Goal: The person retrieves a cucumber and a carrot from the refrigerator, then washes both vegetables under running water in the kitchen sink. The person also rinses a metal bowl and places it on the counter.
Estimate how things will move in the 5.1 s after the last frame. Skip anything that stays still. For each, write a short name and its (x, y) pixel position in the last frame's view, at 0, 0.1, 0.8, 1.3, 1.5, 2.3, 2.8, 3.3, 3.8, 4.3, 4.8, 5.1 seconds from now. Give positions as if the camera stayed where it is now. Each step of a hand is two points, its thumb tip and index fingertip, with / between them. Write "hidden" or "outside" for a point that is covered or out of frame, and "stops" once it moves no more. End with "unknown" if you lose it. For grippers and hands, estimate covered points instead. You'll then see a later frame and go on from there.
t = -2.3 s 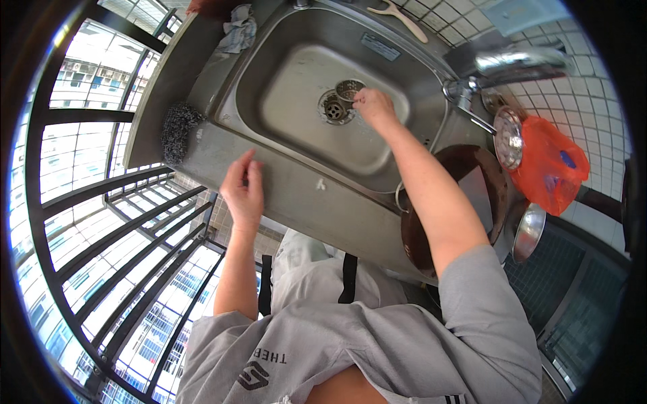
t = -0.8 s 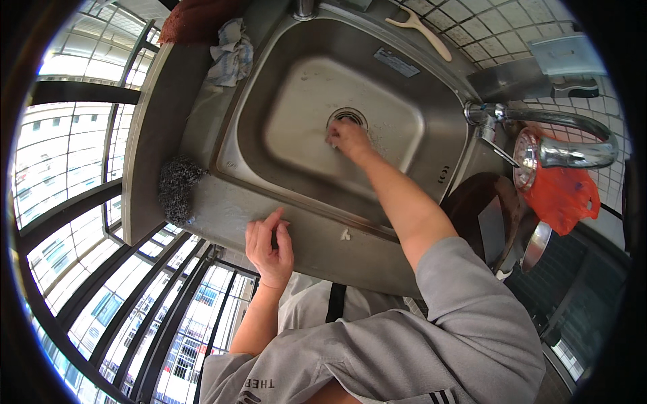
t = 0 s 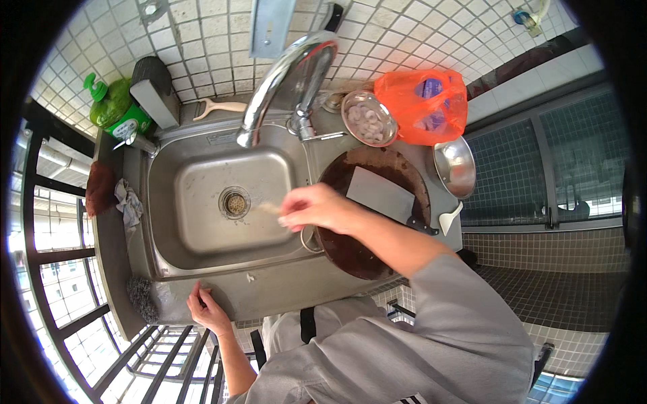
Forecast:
small food scrap: (268, 209) (334, 173) hidden hidden hidden hidden hidden hidden hidden hidden hidden hidden
left hand: (200, 292)/(197, 283) (199, 291)/(196, 283) (196, 288)/(194, 280) (298, 240)/(290, 221) (302, 231)/(304, 213) (303, 231)/(312, 218) (303, 241)/(307, 230) (298, 245)/(302, 228) (234, 173)/(244, 166) (214, 169)/(224, 159) (201, 190)/(221, 182) (213, 192)/(232, 184)
right hand: (285, 220)/(285, 217) (349, 189)/(346, 185) (422, 94)/(422, 94) (456, 142)/(456, 131) (421, 217)/(426, 199) (409, 250)/(415, 221) (403, 249)/(412, 219) (408, 235)/(419, 207) (327, 150)/(327, 126) (225, 159)/(220, 160) (206, 160)/(220, 161) (214, 146)/(224, 154)

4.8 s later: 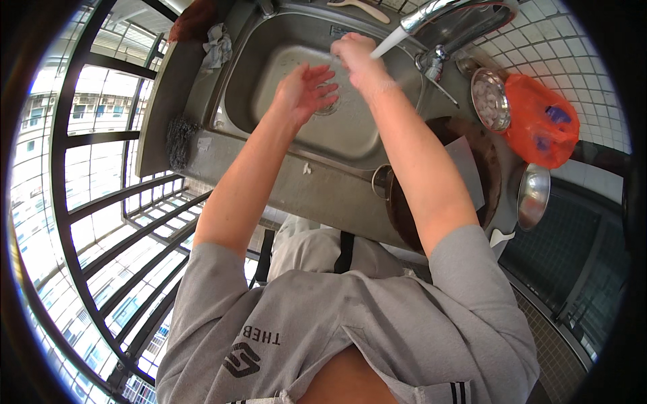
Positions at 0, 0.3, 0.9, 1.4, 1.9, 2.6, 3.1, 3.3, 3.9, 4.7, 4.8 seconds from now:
chrome faucet lever: (444, 92) (444, 92) (444, 92) (444, 80) (450, 84) (450, 84) (450, 84) (450, 84) (450, 84) (438, 80) (444, 93)
large empty steel bowl: (533, 196) (533, 196) (533, 196) (533, 196) (533, 196) (533, 196) (533, 196) (531, 192) (473, 188) (353, 86) (348, 87)
left hand: (307, 64)/(329, 68) (317, 72)/(339, 76) (363, 46)/(378, 49) (389, 51)/(392, 54) (334, 113)/(325, 97) (309, 129)/(303, 117) (319, 121)/(316, 110) (318, 127)/(314, 116) (393, 150)/(397, 134) (314, 119)/(306, 88) (314, 122)/(304, 89)
right hand: (328, 39)/(343, 47) (343, 31)/(351, 42) (386, 68)/(382, 71) (440, 87)/(438, 88) (356, 143)/(351, 132) (444, 258)/(436, 258) (521, 220)/(511, 217) (516, 208)/(510, 206) (499, 218)/(494, 214) (443, 82)/(439, 75) (410, 76)/(406, 70)

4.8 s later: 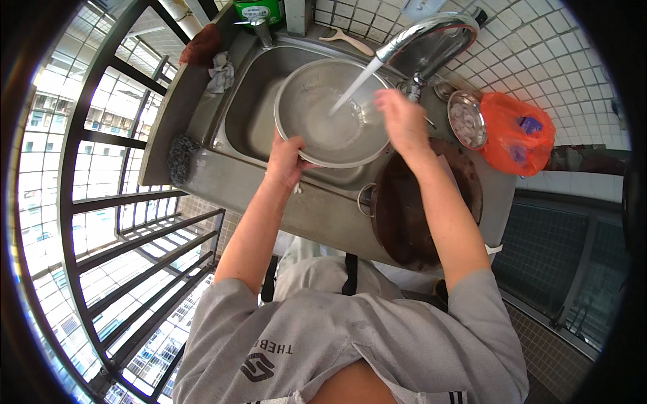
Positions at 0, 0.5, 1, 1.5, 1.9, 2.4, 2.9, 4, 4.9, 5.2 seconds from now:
large empty steel bowl: (335, 113) (310, 112) (313, 116) (338, 123) (338, 139) (342, 105) (320, 125) (332, 108) (327, 109) (317, 111)
left hand: (305, 145)/(297, 116) (291, 144)/(273, 114) (285, 143)/(268, 103) (340, 148)/(349, 123) (355, 100)/(356, 108) (327, 127)/(317, 114) (308, 82)/(320, 91) (307, 145)/(293, 117) (303, 147)/(288, 119) (293, 148)/(281, 119)
right hand: (389, 101)/(386, 96) (319, 120)/(318, 115) (328, 118)/(330, 115) (362, 111)/(352, 113) (357, 115)/(348, 117) (376, 95)/(368, 101) (329, 125)/(332, 136) (311, 97)/(315, 100) (296, 117)/(299, 111) (327, 121)/(330, 118)

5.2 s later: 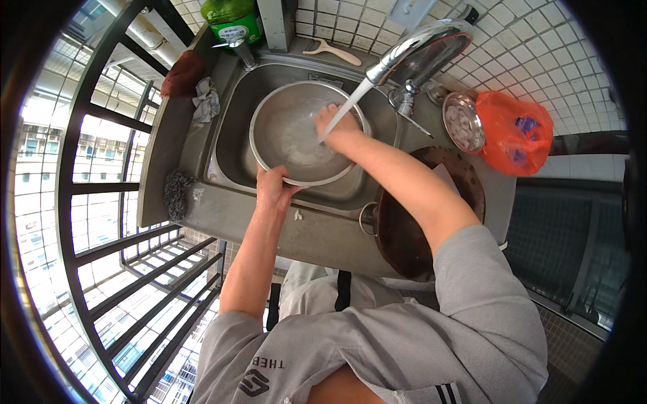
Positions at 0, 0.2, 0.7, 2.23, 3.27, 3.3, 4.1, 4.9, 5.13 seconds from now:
large empty steel bowl: (309, 133) (314, 135) (313, 114) (280, 126) (313, 136) (315, 136) (321, 146) (313, 160) (310, 178)
left hand: (288, 174)/(273, 144) (291, 171)/(277, 142) (290, 150)/(282, 132) (251, 144)/(291, 120) (281, 158)/(277, 139) (283, 158)/(280, 140) (280, 162)/(311, 129) (262, 173)/(255, 161) (252, 168)/(251, 156)
right hand: (320, 138)/(323, 135) (301, 167)/(298, 165) (355, 125)/(361, 130) (340, 106)/(330, 103) (388, 134)/(386, 133) (391, 134)/(389, 134) (363, 140)/(369, 110) (372, 193)/(385, 159) (367, 201)/(379, 173)

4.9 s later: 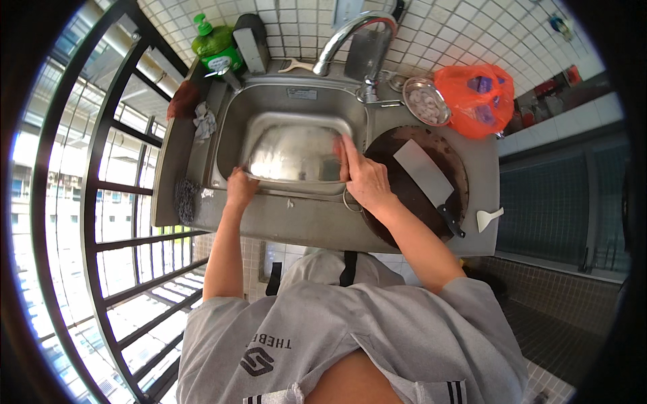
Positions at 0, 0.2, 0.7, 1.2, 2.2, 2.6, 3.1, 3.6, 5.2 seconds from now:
large empty steel bowl: (295, 154) (295, 169) (458, 193) (492, 174) (493, 168) (493, 168) (493, 168) (493, 168) hidden
left hand: (258, 179)/(251, 169) (248, 175)/(247, 165) (259, 159)/(258, 152) (250, 160)/(251, 152) (246, 139)/(250, 130) (323, 136)/(316, 141) (542, 256)/(533, 258) (543, 215)/(537, 218) (512, 50)/(508, 50)
right hand: (347, 170)/(348, 136) (344, 178)/(348, 151) (469, 231)/(462, 231) (485, 201)/(481, 199) (321, 213)/(317, 201) (486, 250)/(488, 243) (528, 300)/(527, 296) (502, 286)/(499, 287) (519, 78)/(518, 79)

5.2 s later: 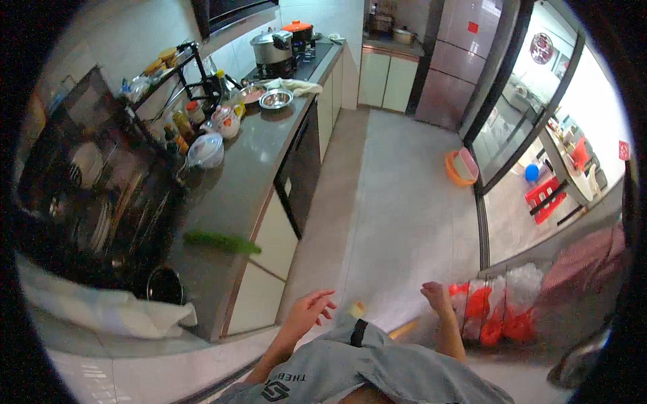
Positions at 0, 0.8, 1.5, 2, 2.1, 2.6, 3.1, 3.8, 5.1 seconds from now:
upper refrigerator door: (470, 24) (470, 24) (470, 24) (470, 24) (470, 24) (467, 26) (464, 29) (493, 49) (486, 38)
left hand: (327, 300)/(332, 292) (379, 98)/(381, 104) (390, 118)/(386, 121) (392, 84)/(388, 86) (395, 77)/(393, 78) (401, 62)/(400, 64) (416, 58)/(416, 59) (414, 54)/(414, 57) (448, 25)/(449, 22)
right hand: (423, 289)/(424, 287) (446, 171)/(444, 163) (443, 150)/(444, 153) (442, 51)/(442, 48) (441, 30)/(440, 27) (440, 21)/(440, 18) (435, 21)/(437, 18) (482, 48)/(489, 44) unknown

